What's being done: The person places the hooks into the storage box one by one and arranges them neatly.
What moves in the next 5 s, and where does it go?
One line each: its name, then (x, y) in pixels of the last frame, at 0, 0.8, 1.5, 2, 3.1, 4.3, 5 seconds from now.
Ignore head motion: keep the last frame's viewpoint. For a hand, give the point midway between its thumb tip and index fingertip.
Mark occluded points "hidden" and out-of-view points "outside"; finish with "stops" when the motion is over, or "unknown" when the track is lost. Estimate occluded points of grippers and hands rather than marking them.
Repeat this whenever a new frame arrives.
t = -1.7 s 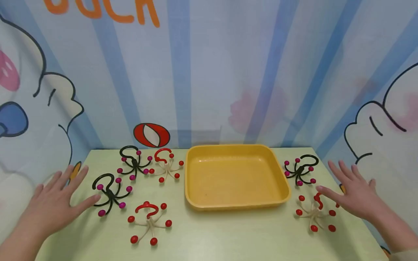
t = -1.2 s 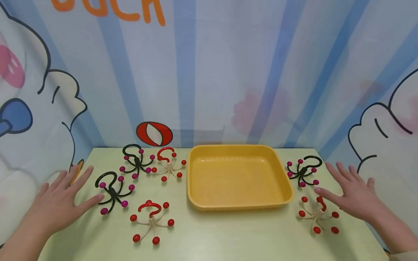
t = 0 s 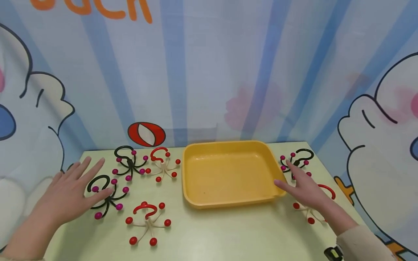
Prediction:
black hook with magenta ball tips: (130, 164) (130, 164) (130, 164) (130, 164) (130, 164) (130, 163) (124, 155)
right hand: (274, 169) (275, 170) (276, 177) (277, 179) stops

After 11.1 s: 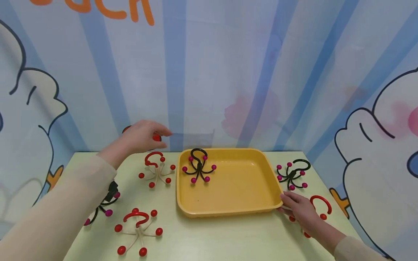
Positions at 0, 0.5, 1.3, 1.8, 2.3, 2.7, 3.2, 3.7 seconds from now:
red and white hook with red ball tips: (157, 170) (157, 170) (157, 170) (158, 170) (157, 169) (158, 160) (160, 149) (179, 143)

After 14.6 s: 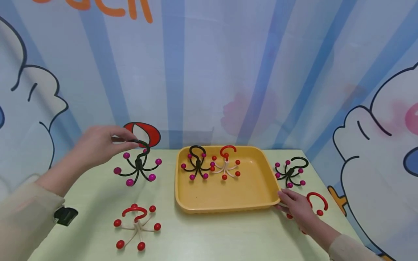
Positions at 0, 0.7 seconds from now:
black hook with magenta ball tips: (138, 163) (175, 151)
left hand: (143, 145) (176, 132)

